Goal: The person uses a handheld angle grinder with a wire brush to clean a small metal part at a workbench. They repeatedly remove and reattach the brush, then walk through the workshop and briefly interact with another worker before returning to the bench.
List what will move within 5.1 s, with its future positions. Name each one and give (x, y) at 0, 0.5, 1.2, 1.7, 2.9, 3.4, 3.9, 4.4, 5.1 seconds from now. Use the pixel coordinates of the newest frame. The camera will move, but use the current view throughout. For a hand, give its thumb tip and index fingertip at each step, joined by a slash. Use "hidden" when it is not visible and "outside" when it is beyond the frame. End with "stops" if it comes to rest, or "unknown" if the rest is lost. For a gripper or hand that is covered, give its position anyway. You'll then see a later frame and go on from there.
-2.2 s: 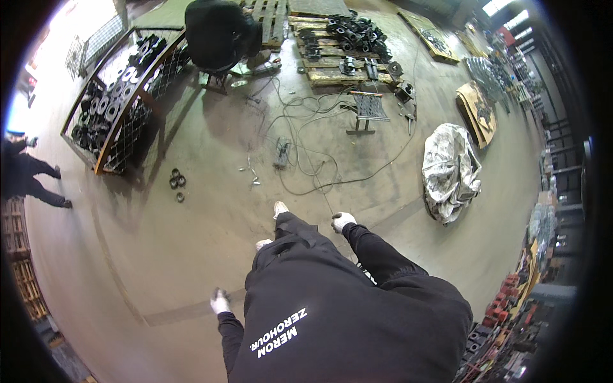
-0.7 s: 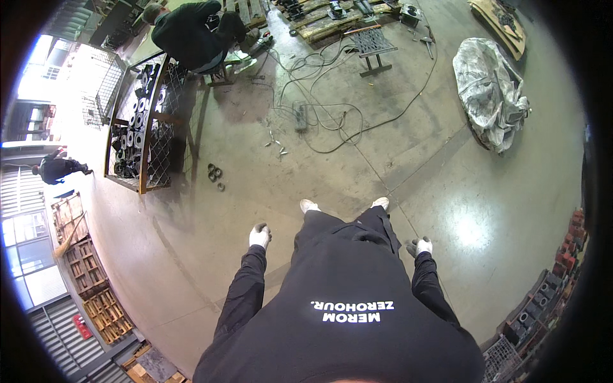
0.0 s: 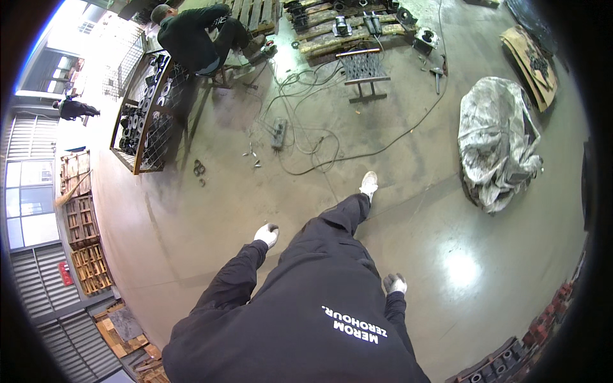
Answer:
left hand: (277, 230)/(277, 229) (384, 107)/(382, 110) (412, 99)/(409, 102) (428, 16)/(427, 19) outside outside outside outside unknown
right hand: (394, 276)/(398, 273) (453, 234)/(457, 234) (508, 130)/(509, 130) (513, 93)/(512, 96) (516, 37)/(517, 40) (520, 26)/(520, 28) (523, 20)/(523, 22) (523, 13)/(523, 14) unknown

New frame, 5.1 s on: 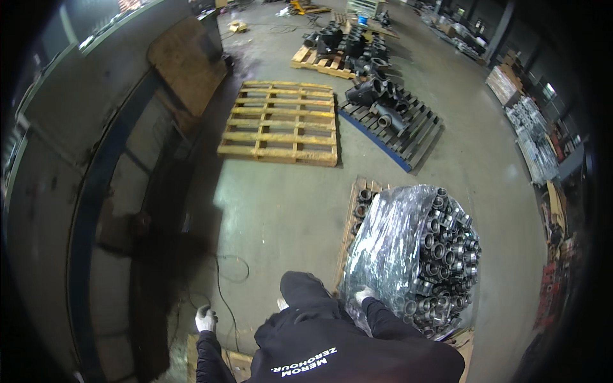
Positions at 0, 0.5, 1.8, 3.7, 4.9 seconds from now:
left hand: (211, 312)/(210, 307) (213, 250)/(214, 249) (208, 84)/(208, 85) (230, 24)/(230, 26) (202, 23)/(203, 24)
right hand: (356, 294)/(359, 288) (320, 205)/(325, 204) (284, 57)/(286, 58) (267, 20)/(267, 21) (229, 17)/(230, 18)

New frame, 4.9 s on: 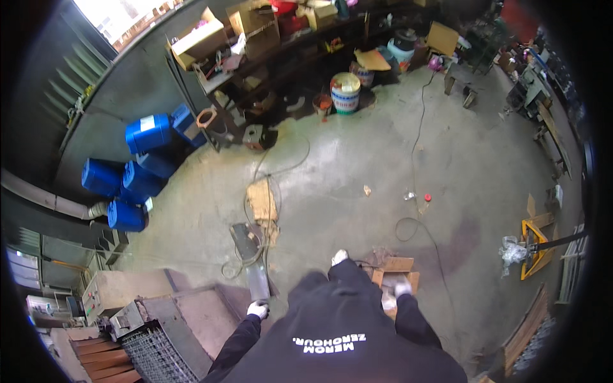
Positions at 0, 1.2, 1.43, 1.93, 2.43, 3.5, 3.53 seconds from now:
left hand: (267, 305)/(268, 304) (256, 21)/(251, 10) (248, 17)/(246, 9) (247, 22)/(248, 20) (250, 21)/(250, 18) (251, 15)/(249, 10) (251, 14)/(248, 9)
right hand: (393, 280)/(393, 281) (350, 30)/(350, 25) outside outside outside (256, 23)/(256, 23) (256, 24)/(257, 24)

